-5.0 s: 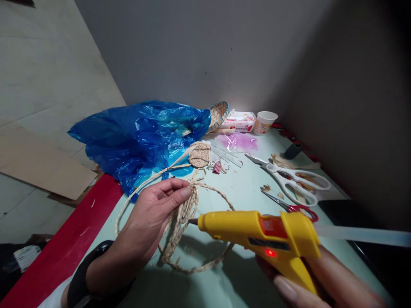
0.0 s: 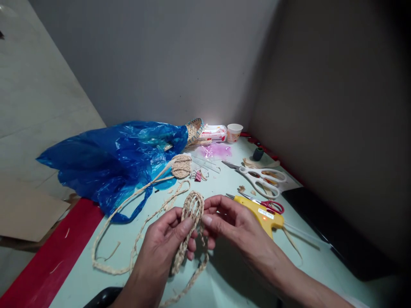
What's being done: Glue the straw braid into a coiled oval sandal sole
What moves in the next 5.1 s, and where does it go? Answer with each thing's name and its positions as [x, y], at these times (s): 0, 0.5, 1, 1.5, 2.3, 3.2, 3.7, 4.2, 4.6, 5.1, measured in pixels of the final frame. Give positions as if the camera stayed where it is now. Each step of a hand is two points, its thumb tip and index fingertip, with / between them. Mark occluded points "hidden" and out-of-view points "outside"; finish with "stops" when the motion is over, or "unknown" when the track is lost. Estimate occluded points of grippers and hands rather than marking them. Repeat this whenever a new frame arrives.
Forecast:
coiled straw braid sole: [189, 224] [195, 226] [197, 224] [196, 226] [197, 217] [204, 227] [204, 241] [205, 245] [206, 248] [211, 236]
left hand: [197, 216]/[195, 220] [203, 223]/[203, 230] [210, 220]/[213, 223] [211, 226]/[206, 240] [208, 226]/[200, 226] [209, 241]/[206, 244] [203, 224]/[210, 250] [202, 229]/[200, 263] [203, 230]/[203, 260] [209, 232]/[213, 239]
right hand: [199, 213]/[203, 214] [201, 212]/[202, 210] [201, 208]/[202, 212] [204, 210]/[206, 204] [206, 207]/[212, 206] [215, 223]/[206, 203] [215, 231]/[212, 228] [217, 238]/[209, 231] [221, 255]/[207, 236] [218, 243]/[210, 226]

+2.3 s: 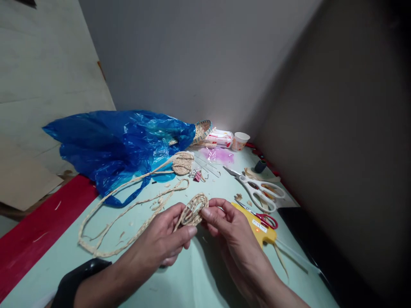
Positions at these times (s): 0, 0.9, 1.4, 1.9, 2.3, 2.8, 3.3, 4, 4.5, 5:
coiled straw braid sole: [191, 214] [197, 225] [195, 238] [195, 243] [196, 246] [202, 236] [203, 234] [204, 226] [206, 218] [208, 210]
left hand: [201, 225]/[192, 224] [200, 240]/[196, 243] [196, 222]/[199, 250] [195, 227]/[187, 260] [195, 227]/[190, 258] [201, 231]/[203, 240] [195, 243]/[201, 227] [192, 239]/[200, 220] [193, 229]/[199, 212] [196, 218]/[199, 205]
right hand: [203, 205]/[208, 206] [209, 222]/[204, 202] [208, 231]/[205, 227] [208, 238]/[201, 230] [210, 257]/[199, 234] [208, 243]/[203, 226] [210, 244]/[203, 224] [211, 237]/[204, 212] [217, 214]/[212, 215] [222, 197]/[211, 210]

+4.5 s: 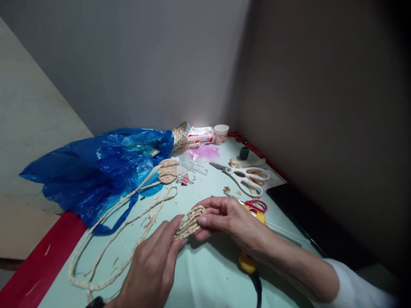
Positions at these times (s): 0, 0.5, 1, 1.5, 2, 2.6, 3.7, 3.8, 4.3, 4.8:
coiled straw braid sole: [189, 223] [189, 215] [184, 211] [187, 211] [187, 211] [183, 217] [184, 217] [184, 216] [182, 211] [182, 204]
left hand: [179, 237]/[183, 219] [180, 226]/[183, 211] [177, 223]/[179, 201] [178, 225]/[183, 222] [178, 224]/[183, 221] [186, 230]/[182, 229] [184, 225]/[183, 230] [184, 225]/[183, 230] [176, 215]/[174, 220] [170, 213]/[170, 218]
right hand: [194, 218]/[194, 219] [193, 201]/[192, 213] [180, 198]/[184, 199] [185, 197]/[188, 200] [186, 195]/[189, 197] [187, 195]/[190, 194] [188, 197]/[190, 197] [188, 196]/[190, 197] [186, 196]/[188, 203] [191, 190]/[189, 196]

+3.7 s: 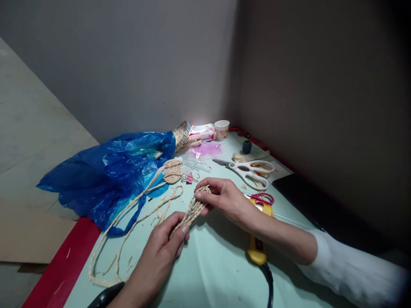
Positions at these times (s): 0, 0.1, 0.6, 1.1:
coiled straw braid sole: [191, 214] [191, 213] [189, 209] [188, 202]
left hand: [192, 221]/[191, 226] [191, 222]/[191, 227] [183, 212]/[182, 218] [177, 211]/[178, 216]

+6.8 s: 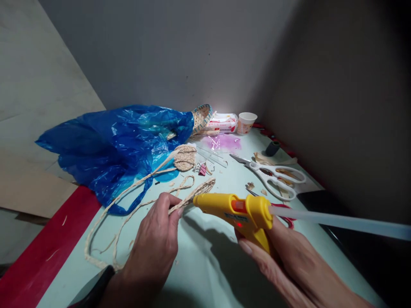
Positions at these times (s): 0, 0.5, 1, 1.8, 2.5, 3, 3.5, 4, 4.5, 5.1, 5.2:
yellow hot glue gun: [244, 217] [244, 217] [240, 219] [260, 194] [254, 208] stops
coiled straw braid sole: [192, 196] [193, 197] [194, 195] [178, 181] [200, 192] [219, 211] [218, 216] [218, 221] [218, 218] stops
left hand: [176, 206]/[179, 211] [178, 205]/[181, 211] [182, 206]/[181, 211] [169, 188]/[165, 196] [184, 211]/[179, 212] [202, 228]/[200, 227] [202, 225]/[200, 230] [204, 227]/[199, 243] [202, 236]/[208, 225] [192, 232]/[205, 224] [192, 233]/[206, 224]
right hand: [252, 234]/[240, 242] [253, 233]/[241, 237] [248, 244]/[233, 237] [254, 196]/[246, 208] [231, 222]/[227, 211] [207, 239]/[205, 212] [204, 234]/[200, 216] [207, 231]/[200, 226] [210, 224]/[211, 226] [214, 218]/[211, 233] [212, 220]/[206, 222]

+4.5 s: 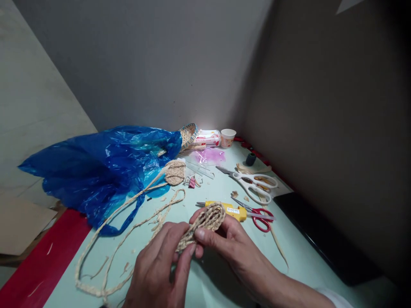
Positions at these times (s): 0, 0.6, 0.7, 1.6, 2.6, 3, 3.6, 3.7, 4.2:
coiled straw braid sole: [204, 225] [206, 225] [206, 225] [206, 224] [195, 235] [196, 227] [205, 231] [205, 232] [202, 233]
left hand: [192, 243]/[196, 232] [183, 242]/[194, 232] [183, 242]/[194, 232] [185, 239]/[198, 239] [188, 237]/[191, 245] [179, 215]/[178, 209] [196, 238]/[194, 258] [198, 240]/[193, 260] [171, 220]/[172, 209]
right hand: [195, 229]/[197, 232] [199, 224]/[198, 239] [198, 226]/[194, 230] [199, 223]/[198, 222] [194, 242]/[192, 235] [204, 229]/[201, 221] [211, 231]/[206, 225] [212, 231]/[206, 227] [208, 231]/[203, 226]

